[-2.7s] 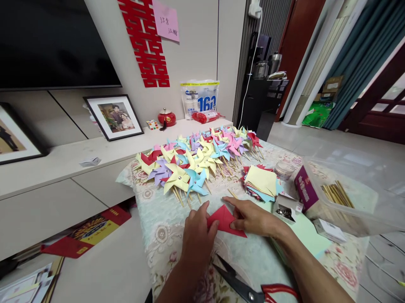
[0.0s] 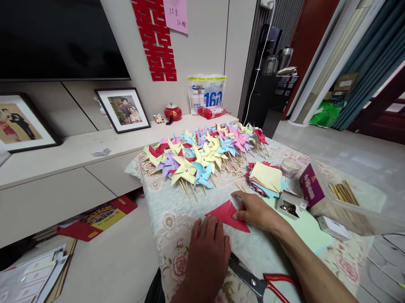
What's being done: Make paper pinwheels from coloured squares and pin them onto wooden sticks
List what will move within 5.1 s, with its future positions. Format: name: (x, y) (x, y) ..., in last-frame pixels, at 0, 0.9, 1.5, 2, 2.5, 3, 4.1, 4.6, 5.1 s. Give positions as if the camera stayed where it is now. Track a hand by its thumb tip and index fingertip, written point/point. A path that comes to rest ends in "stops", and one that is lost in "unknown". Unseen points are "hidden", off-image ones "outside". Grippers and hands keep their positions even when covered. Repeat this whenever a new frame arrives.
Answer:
red paper square: (227, 214) (225, 201) (231, 210) (233, 215) (227, 205) (226, 212) stops
left hand: (223, 234)/(224, 223) (226, 203)/(224, 206) (230, 209)/(228, 206) (230, 211)/(227, 209) (222, 206)/(220, 201) (224, 207)/(218, 201) (223, 215)/(221, 215) (225, 215)/(220, 215) (223, 216)/(215, 203)
right hand: (235, 216)/(231, 196) (229, 205)/(225, 192) (232, 208)/(231, 205) (238, 208)/(230, 203) (228, 198)/(225, 186) (229, 215)/(221, 195) (234, 212)/(225, 197) (234, 214)/(224, 197) (238, 210)/(228, 197)

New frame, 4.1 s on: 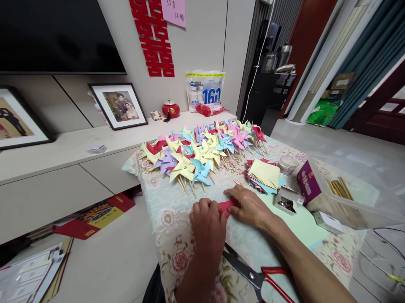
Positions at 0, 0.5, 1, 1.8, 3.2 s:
red paper square: (225, 206) (225, 206) (225, 207) (225, 205) (214, 271)
left hand: (221, 211)/(220, 211) (224, 211)/(219, 211) (221, 212)/(214, 199) (211, 208)/(209, 198) (217, 272)/(212, 259)
right hand: (232, 208)/(224, 194) (233, 210)/(223, 193) (237, 206)/(227, 193) (231, 211)/(229, 206) outside/(276, 300)

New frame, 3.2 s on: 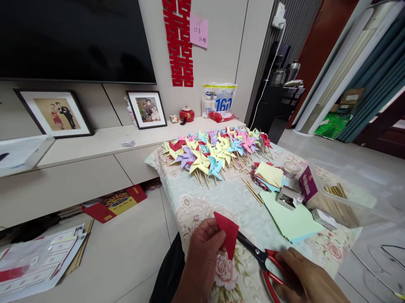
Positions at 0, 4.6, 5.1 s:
red paper square: (228, 231) (220, 226) (226, 231)
left hand: (230, 231)/(226, 225) (221, 225)/(217, 225) (225, 229)/(221, 232)

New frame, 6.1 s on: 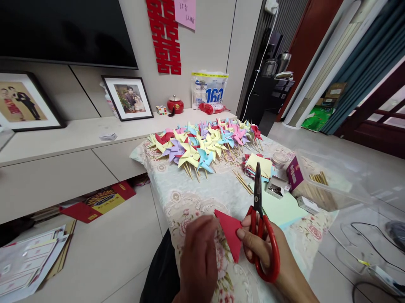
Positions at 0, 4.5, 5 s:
red paper square: (231, 231) (210, 227) (210, 225)
left hand: (211, 234)/(218, 222) (213, 227)/(210, 226) (214, 226)/(209, 226)

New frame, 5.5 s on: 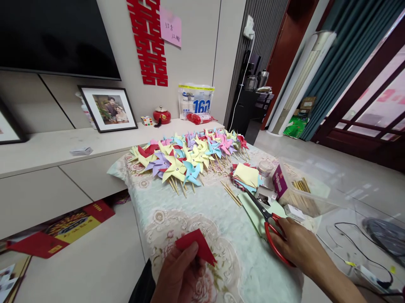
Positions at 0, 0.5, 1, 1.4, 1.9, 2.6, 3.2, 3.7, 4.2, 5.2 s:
red paper square: (198, 243) (209, 217) (211, 205) (218, 204) (215, 203) (208, 201) (213, 199) (215, 200) (209, 203) (218, 205)
left hand: (201, 239)/(199, 248) (213, 215)/(210, 221) (216, 203)/(212, 204) (215, 201)/(212, 192) (214, 204)/(213, 196) (205, 206)/(204, 201) (206, 209)/(205, 203) (208, 203)/(206, 202) (205, 198)/(201, 201) (212, 199)/(210, 201)
right hand: (272, 230)/(278, 237) (273, 227)/(277, 231) (212, 194)/(213, 190) (217, 194)/(216, 192) (216, 193)/(212, 197) (212, 206)/(213, 189) (219, 193)/(214, 192) (222, 192)/(215, 191) (220, 198)/(215, 189) (219, 198)/(220, 186)

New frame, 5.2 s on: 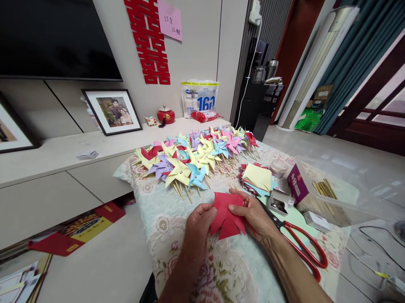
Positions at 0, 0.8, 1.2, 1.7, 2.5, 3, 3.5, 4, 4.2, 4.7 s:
red paper square: (227, 214) (223, 218) (222, 219) (228, 203) (227, 211) (225, 224) (222, 208) (229, 216) (229, 226) (226, 191)
left hand: (220, 208)/(218, 209) (224, 213)/(218, 204) (225, 213)/(219, 205) (207, 199)/(217, 205) (204, 199)/(215, 205) (222, 211)/(217, 211) (217, 207)/(213, 206) (207, 196)/(222, 202) (211, 198)/(219, 205) (226, 195)/(223, 191)
right hand: (228, 206)/(229, 190) (226, 212)/(224, 194) (225, 212)/(222, 199) (232, 199)/(232, 192) (231, 206)/(230, 191) (227, 213)/(224, 196) (230, 205)/(230, 190) unknown

